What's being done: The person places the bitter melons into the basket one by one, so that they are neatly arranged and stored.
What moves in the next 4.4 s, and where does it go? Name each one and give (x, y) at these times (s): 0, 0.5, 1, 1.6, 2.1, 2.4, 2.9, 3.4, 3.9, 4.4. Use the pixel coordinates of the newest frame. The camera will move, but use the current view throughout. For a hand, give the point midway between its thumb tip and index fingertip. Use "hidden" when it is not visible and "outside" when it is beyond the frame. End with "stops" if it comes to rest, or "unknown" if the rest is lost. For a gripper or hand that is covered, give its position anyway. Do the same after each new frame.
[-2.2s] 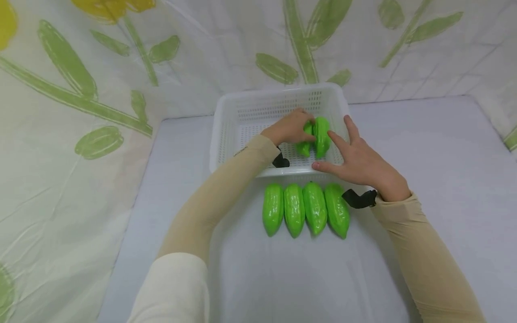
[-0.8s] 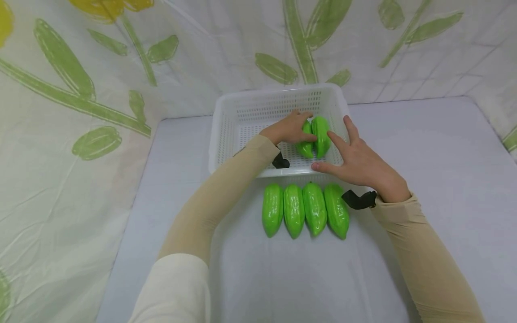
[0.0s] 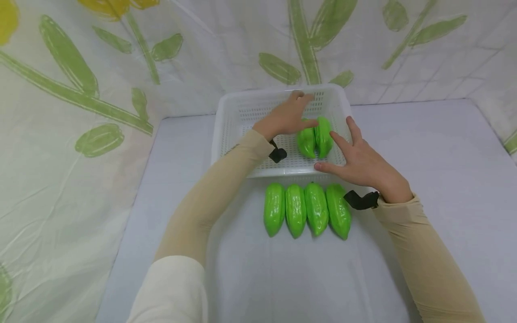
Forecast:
left hand: (314, 109) (311, 96) (311, 97) (312, 123) (297, 150) (290, 159) (281, 177) (276, 193) (280, 205) (280, 201)

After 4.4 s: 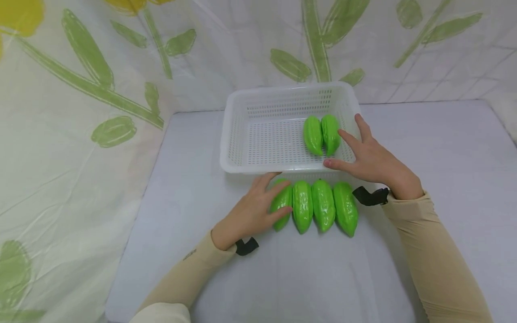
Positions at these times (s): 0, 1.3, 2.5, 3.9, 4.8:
green bitter melon: (281, 204) (282, 204) (286, 206) (281, 184) (278, 148)
left hand: (288, 196) (289, 200) (293, 206) (290, 184) (287, 140)

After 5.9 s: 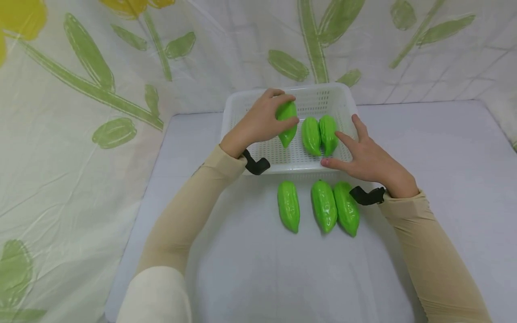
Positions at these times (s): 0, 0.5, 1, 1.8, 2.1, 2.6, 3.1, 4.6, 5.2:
green bitter melon: (287, 122) (292, 124) (295, 125) (294, 136) stops
left hand: (293, 110) (300, 111) (303, 114) (301, 126) (300, 130) (301, 130) (303, 128) (308, 110) (303, 119)

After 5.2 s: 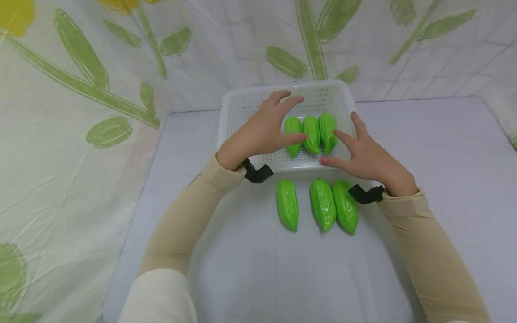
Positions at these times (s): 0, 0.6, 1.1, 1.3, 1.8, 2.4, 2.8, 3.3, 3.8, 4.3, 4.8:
left hand: (301, 118) (298, 150) (298, 180) (299, 190) (302, 208) (302, 208) (303, 204) (300, 204) stops

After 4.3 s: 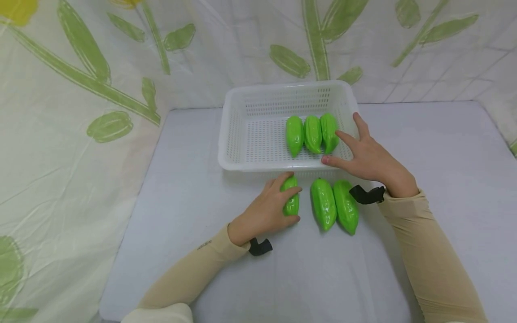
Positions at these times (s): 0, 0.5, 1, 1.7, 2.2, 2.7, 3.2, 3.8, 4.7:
green bitter melon: (290, 198) (292, 198) (291, 198) (284, 174) (280, 155) (276, 140) (277, 124) (279, 117) (280, 133)
left hand: (297, 205) (301, 207) (301, 208) (295, 181) (289, 162) (283, 144) (284, 126) (285, 117) (284, 133)

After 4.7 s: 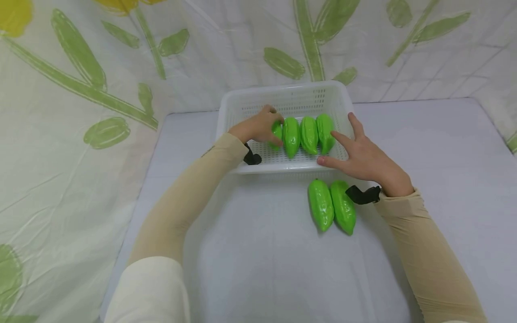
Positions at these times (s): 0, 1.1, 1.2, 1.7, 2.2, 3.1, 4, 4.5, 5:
left hand: (280, 134) (282, 132) (283, 132) (284, 128) (277, 115) (291, 147) (317, 202) (322, 201) (332, 199)

